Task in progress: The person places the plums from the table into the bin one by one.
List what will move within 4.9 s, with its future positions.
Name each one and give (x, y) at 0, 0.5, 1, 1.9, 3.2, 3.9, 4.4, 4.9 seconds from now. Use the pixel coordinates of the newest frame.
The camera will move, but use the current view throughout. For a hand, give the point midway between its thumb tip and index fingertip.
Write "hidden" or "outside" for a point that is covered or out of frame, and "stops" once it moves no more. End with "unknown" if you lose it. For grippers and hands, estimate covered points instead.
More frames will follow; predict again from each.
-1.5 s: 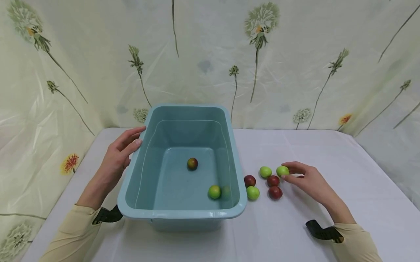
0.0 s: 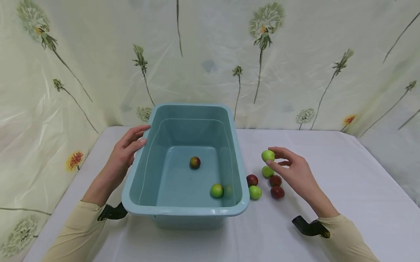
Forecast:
green plum: (268, 156) (259, 149) (254, 137) (238, 122) (198, 144) (198, 194) stops
right hand: (273, 154) (265, 147) (259, 136) (245, 124) (204, 145) (205, 152) (205, 146) (215, 134)

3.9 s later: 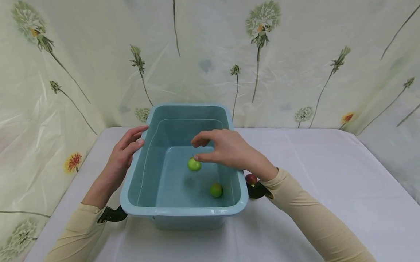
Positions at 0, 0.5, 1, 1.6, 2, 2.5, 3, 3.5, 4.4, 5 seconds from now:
right hand: (203, 151) (203, 146) (212, 133) (241, 133) (252, 138) (264, 144) (277, 154) (277, 160) (273, 168) (273, 165)

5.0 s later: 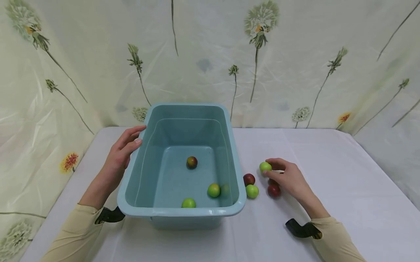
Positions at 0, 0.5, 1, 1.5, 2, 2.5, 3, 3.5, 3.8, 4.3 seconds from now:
green plum: (265, 168) (265, 163) (262, 162) (260, 156) (253, 147) (249, 138) (241, 129) (223, 124) (212, 125) (194, 138)
right hand: (271, 165) (271, 161) (268, 159) (266, 153) (260, 145) (256, 136) (248, 128) (234, 124) (222, 126) (205, 138)

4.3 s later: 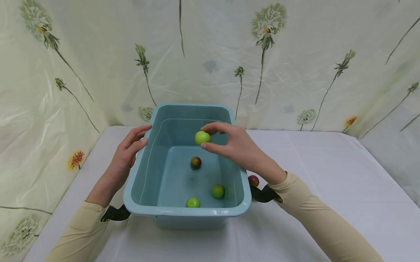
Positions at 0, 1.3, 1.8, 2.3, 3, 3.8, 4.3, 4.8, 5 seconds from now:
green plum: (202, 138) (183, 181) stops
right hand: (210, 139) (212, 142) (225, 139) (243, 138) (264, 144) (283, 161) (286, 170) (286, 175) (286, 176)

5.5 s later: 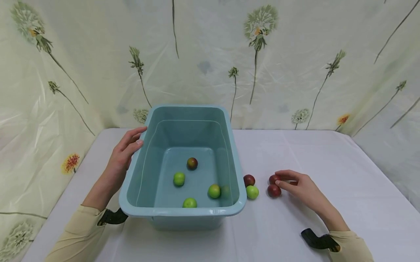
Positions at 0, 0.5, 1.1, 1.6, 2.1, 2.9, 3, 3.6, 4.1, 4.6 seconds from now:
dark red plum: (275, 180) (277, 178) (275, 169) (268, 163) (259, 154) (249, 136) (247, 134) (230, 126) (212, 128) (198, 137)
right hand: (281, 175) (282, 174) (281, 166) (275, 160) (266, 152) (257, 135) (256, 133) (240, 126) (222, 127) (207, 137)

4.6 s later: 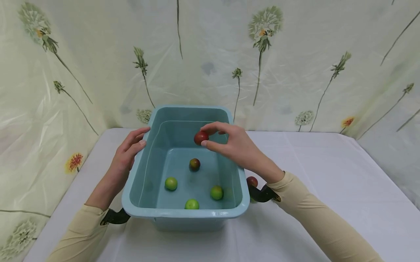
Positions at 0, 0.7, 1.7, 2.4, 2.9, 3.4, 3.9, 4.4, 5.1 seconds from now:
dark red plum: (201, 138) (200, 154) (203, 175) stops
right hand: (210, 138) (209, 147) (222, 138) (245, 140) (261, 145) (273, 155) (279, 167) (283, 178) (281, 190)

